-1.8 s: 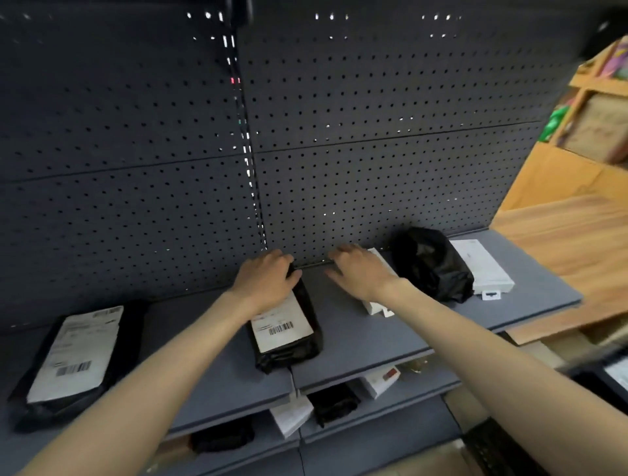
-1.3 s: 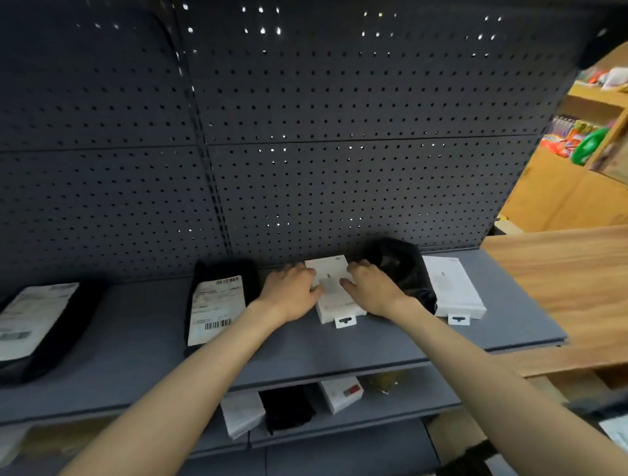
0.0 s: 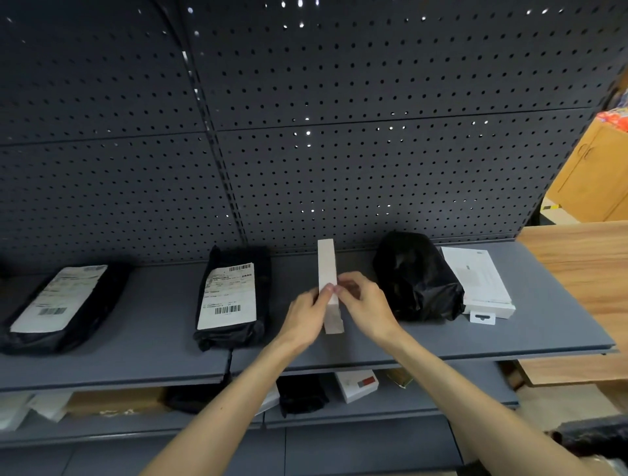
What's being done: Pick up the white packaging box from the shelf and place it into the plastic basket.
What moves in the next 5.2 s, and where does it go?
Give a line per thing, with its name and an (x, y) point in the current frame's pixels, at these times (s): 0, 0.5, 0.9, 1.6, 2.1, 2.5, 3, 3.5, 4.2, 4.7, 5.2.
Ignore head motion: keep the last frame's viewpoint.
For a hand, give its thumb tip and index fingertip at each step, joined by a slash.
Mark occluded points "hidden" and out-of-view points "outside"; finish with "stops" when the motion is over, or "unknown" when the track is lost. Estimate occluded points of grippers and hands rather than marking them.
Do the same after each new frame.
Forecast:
white packaging box: (329, 285) (322, 291) (332, 300) (332, 273) (328, 246) (320, 239) (323, 229) (379, 155) outside hidden hidden
left hand: (329, 283)/(335, 287) (299, 287)/(298, 275) (310, 306)/(314, 293) (298, 261)/(306, 247) (316, 263)/(318, 263) (300, 253)/(300, 236) (298, 237)/(296, 218) (348, 167)/(348, 142) outside outside outside
right hand: (337, 286)/(337, 278) (345, 296)/(339, 302) (351, 309)/(346, 309) (363, 252)/(358, 260) (346, 270)/(346, 265) (352, 252)/(350, 252) (352, 229)/(346, 225) (457, 173)/(450, 187) outside unknown

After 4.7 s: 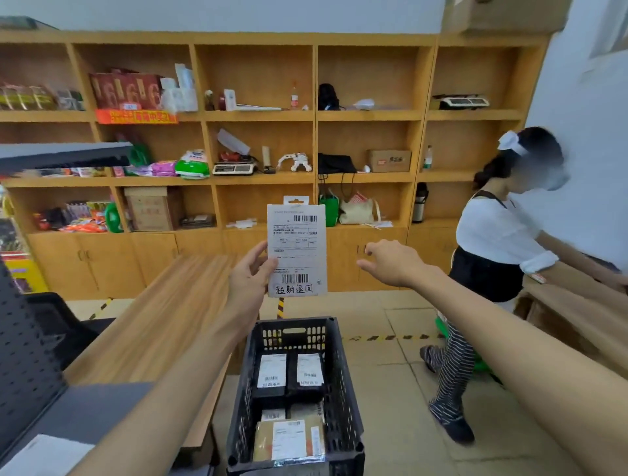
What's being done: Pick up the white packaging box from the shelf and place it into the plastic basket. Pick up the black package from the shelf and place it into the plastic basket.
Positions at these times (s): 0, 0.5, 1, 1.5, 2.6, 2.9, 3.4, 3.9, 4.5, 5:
white packaging box: (296, 249) (304, 220) (307, 287) (287, 341) (272, 355) (272, 355) hidden hidden hidden hidden
left hand: (274, 261)/(269, 241) (289, 227)/(286, 213) (294, 292)/(296, 286) (277, 348)/(279, 339) (253, 294)/(250, 296) (198, 277)/(187, 280) outside outside outside outside
right hand: (356, 259)/(370, 256) (334, 236)/(342, 236) (326, 290)/(330, 293) (298, 342)/(292, 347) (265, 291)/(270, 297) (211, 277)/(213, 279) outside outside outside outside

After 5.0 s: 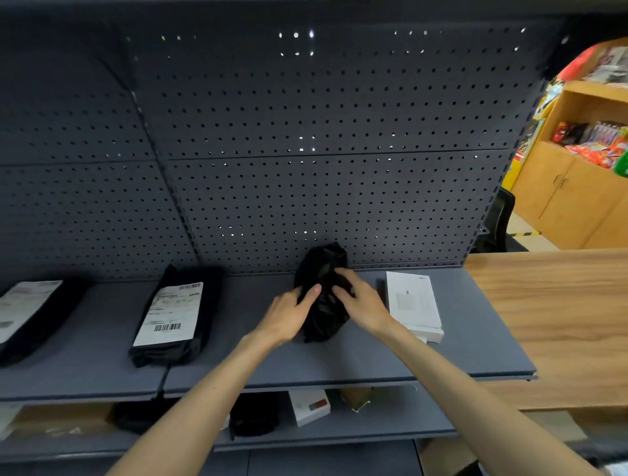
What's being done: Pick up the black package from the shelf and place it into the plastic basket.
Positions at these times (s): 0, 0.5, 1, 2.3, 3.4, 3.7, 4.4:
black plastic package: (323, 292) (326, 302) (317, 301) (319, 313) (318, 318) (316, 313) (300, 156)
left hand: (319, 286)/(315, 288) (313, 305)/(318, 282) (300, 291)/(295, 286) (299, 313)/(279, 311) (294, 307)/(300, 312) (297, 302)/(305, 303) (282, 166)/(283, 142)
right hand: (335, 287)/(334, 269) (334, 297)/(337, 289) (338, 301)/(339, 315) (333, 287)/(335, 281) (333, 301)/(338, 312) (333, 304)/(336, 315) (328, 159)/(333, 163)

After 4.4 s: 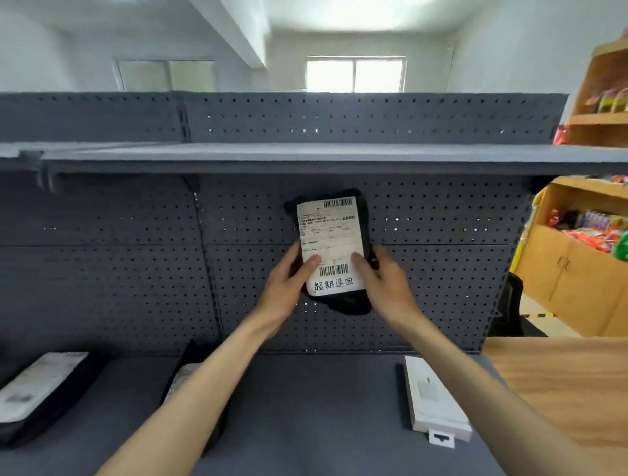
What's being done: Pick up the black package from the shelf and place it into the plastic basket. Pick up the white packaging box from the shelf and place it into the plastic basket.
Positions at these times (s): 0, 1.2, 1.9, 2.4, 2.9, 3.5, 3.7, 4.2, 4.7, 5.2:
black plastic package: (332, 251) (517, 320) outside outside outside outside outside outside outside hidden
left hand: (317, 260)/(317, 240) (490, 322)/(485, 290) outside outside outside outside outside outside (599, 329)/(580, 317) (412, 311)/(398, 296)
right hand: (356, 255)/(358, 257) (625, 358)/outside unknown

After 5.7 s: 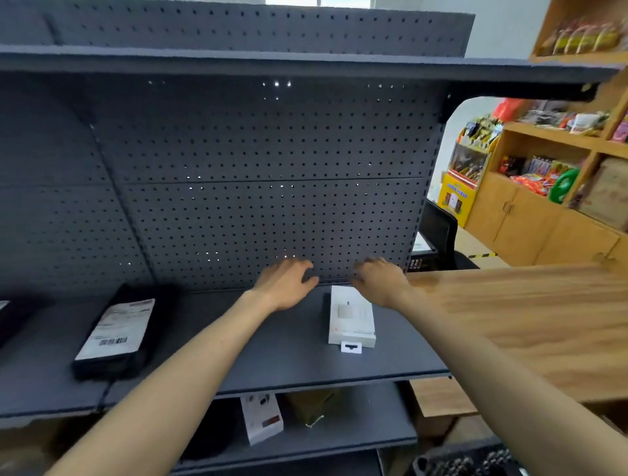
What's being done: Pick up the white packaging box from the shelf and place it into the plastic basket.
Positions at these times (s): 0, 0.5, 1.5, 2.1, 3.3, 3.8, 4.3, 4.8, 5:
white packaging box: (351, 315) (352, 314) (342, 308) (324, 310) (326, 309) (323, 240) (324, 212) (351, 212) (402, 206)
left hand: (317, 275)/(311, 264) (342, 320)/(336, 309) (349, 308)/(345, 322) (318, 305)/(317, 287) (309, 322)/(311, 310) (303, 261)/(302, 239) (301, 234)/(298, 207) (327, 231)/(322, 203) (376, 224)/(373, 196)
right hand: (353, 274)/(359, 272) (374, 318)/(375, 325) (353, 305)/(356, 302) (334, 304)/(327, 305) (342, 322)/(341, 308) (343, 258)/(343, 241) (347, 229)/(345, 212) (381, 224)/(378, 238) (436, 227)/(440, 241)

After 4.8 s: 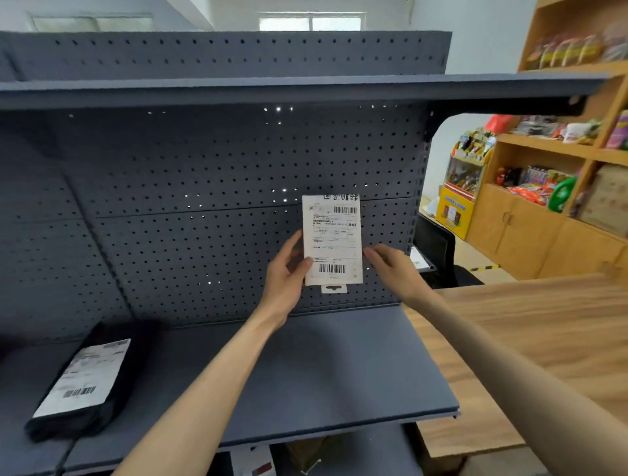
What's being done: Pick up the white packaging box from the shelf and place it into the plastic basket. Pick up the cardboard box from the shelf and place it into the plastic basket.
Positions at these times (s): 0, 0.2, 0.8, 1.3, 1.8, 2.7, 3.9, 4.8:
white packaging box: (333, 239) (387, 230) outside outside outside outside outside hidden
left hand: (309, 261)/(302, 230) (361, 250)/(357, 221) outside outside outside outside (624, 329)/(607, 329) outside
right hand: (367, 250)/(365, 264) (426, 250)/(432, 265) outside outside outside outside outside (67, 340)/(94, 336)

